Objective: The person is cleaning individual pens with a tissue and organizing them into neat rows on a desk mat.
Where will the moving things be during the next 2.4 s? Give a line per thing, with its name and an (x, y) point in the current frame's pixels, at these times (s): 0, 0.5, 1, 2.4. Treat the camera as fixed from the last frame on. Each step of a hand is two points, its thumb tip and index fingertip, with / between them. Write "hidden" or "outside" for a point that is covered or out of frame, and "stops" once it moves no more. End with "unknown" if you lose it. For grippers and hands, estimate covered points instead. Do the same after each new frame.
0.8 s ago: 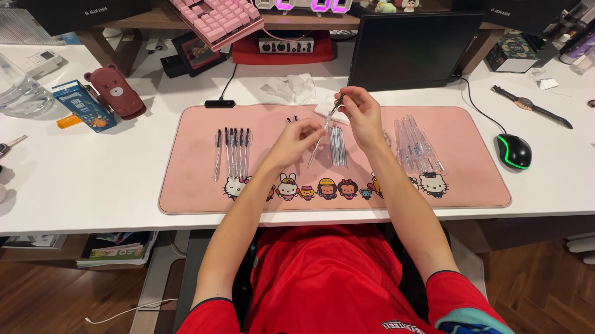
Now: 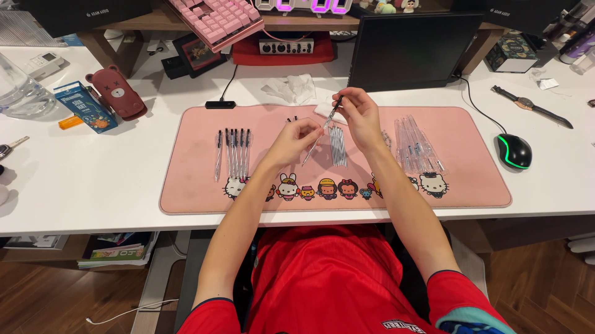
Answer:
clear plastic pen: (316, 145) (313, 139) (310, 138) (319, 127)
black and clear pen cap: (336, 107) (325, 114) (324, 115) (328, 101)
right hand: (343, 98)/(340, 90) (333, 105)/(330, 98) (331, 105)/(328, 99) (321, 113)/(331, 90)

